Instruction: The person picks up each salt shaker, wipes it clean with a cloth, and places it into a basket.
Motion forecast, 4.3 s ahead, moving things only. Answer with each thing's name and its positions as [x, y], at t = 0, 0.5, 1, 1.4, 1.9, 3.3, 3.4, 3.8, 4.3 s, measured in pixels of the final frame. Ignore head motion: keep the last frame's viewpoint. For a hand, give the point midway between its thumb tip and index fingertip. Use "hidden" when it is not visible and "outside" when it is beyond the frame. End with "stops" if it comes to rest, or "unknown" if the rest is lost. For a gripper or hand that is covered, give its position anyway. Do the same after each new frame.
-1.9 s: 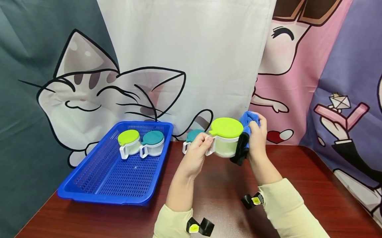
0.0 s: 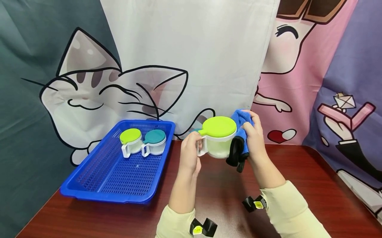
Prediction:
green-lidded salt shaker: [218, 137] [216, 148] [225, 159] [221, 161] [222, 158] [221, 131] [222, 131] [224, 128] [228, 133]
blue cloth with black trim: [240, 139] [242, 143] [243, 148] [245, 152] [245, 150] [239, 137] [240, 137] [242, 135] [247, 137]
left hand: [199, 142] [193, 141] [204, 143] [201, 142] [199, 144] [211, 137] [213, 138] [221, 140] [220, 140]

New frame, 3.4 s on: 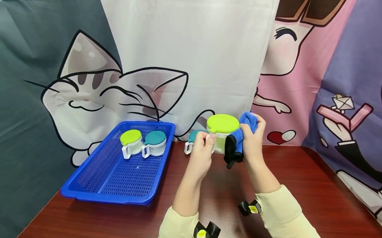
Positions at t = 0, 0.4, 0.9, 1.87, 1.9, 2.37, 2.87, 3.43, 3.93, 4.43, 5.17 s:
green-lidded salt shaker: [222, 132] [224, 129] [228, 133] [165, 99] [160, 101] [119, 131] [125, 154] [122, 160] [122, 162] stops
blue cloth with black trim: [239, 138] [242, 136] [247, 137] [261, 150] [261, 150] [259, 150] [263, 149] [263, 149] [263, 150] [261, 151] [266, 151]
left hand: [213, 138] [221, 141] [220, 141] [145, 97] [140, 99] [93, 127] [106, 146] [107, 159] [103, 165] [122, 137] [186, 141]
right hand: [249, 118] [253, 120] [256, 120] [262, 130] [262, 130] [261, 128] [268, 127] [268, 128] [270, 125] [266, 128] [271, 128]

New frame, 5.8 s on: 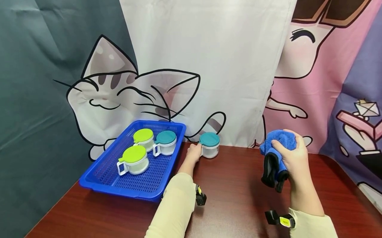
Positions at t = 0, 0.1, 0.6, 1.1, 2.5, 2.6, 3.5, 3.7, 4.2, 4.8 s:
teal-lidded salt shaker: [209, 145] [209, 145] [211, 143] [217, 129] [238, 141] [238, 141] [237, 144] [239, 146] stops
blue cloth with black trim: [276, 157] [276, 157] [275, 158] [273, 158] [274, 144] [272, 135] [251, 126] [249, 129] [249, 128] [240, 128]
left hand: [199, 147] [200, 148] [202, 141] [204, 127] [218, 135] [217, 135] [219, 138] [221, 139] [219, 142] [222, 142]
right hand: [279, 135] [279, 135] [278, 138] [276, 137] [272, 119] [268, 110] [237, 108] [235, 112] [237, 110] [234, 111]

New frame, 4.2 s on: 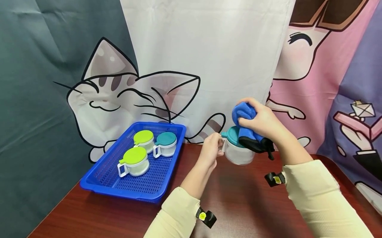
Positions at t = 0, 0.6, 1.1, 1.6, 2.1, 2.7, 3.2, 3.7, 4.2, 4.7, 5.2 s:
teal-lidded salt shaker: [238, 145] [239, 148] [241, 151] [238, 146] [235, 130] [237, 127] [236, 126] [233, 125] [235, 129] [234, 133] [234, 139]
blue cloth with black trim: [249, 129] [240, 129] [238, 129] [254, 128] [267, 133] [259, 132] [255, 133] [251, 134] [253, 134] [254, 137] [255, 139]
left hand: [219, 142] [223, 143] [227, 141] [219, 144] [221, 133] [231, 138] [229, 138] [229, 139] [223, 138] [213, 135] [209, 135]
right hand: [238, 111] [234, 112] [234, 111] [252, 109] [282, 115] [277, 119] [272, 120] [266, 122] [269, 118] [263, 115] [255, 116]

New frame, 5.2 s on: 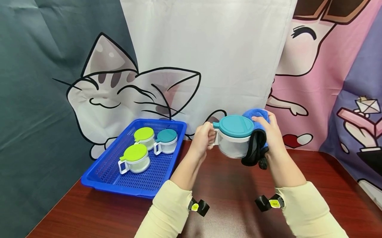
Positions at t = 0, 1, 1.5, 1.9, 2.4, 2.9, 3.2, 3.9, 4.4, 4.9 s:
teal-lidded salt shaker: [235, 136] [230, 146] [234, 152] [230, 149] [232, 150] [227, 142] [226, 138] [232, 134] [239, 129] [238, 127]
blue cloth with black trim: [256, 137] [254, 144] [258, 147] [258, 148] [258, 147] [252, 146] [243, 145] [251, 138] [256, 136] [256, 134]
left hand: [210, 132] [213, 126] [220, 127] [216, 125] [218, 127] [207, 125] [203, 125] [210, 126] [227, 136] [237, 141]
right hand: [256, 113] [240, 121] [237, 122] [241, 122] [241, 122] unknown

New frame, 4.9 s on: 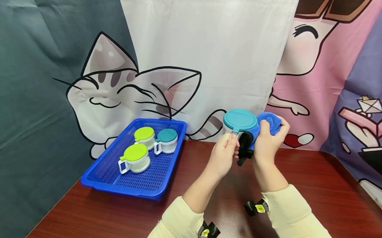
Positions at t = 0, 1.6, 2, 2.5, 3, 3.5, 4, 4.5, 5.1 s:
teal-lidded salt shaker: [239, 127] [239, 139] [241, 149] [234, 156] [232, 156] [225, 145] [226, 141] [229, 143] [232, 157]
blue cloth with black trim: [257, 134] [262, 141] [261, 146] [259, 152] [258, 151] [249, 146] [248, 140] [251, 141] [255, 146]
left hand: [238, 142] [214, 137] [216, 135] [217, 134] [215, 134] [203, 131] [203, 131] [208, 132] [213, 136]
right hand: [271, 118] [257, 118] unknown

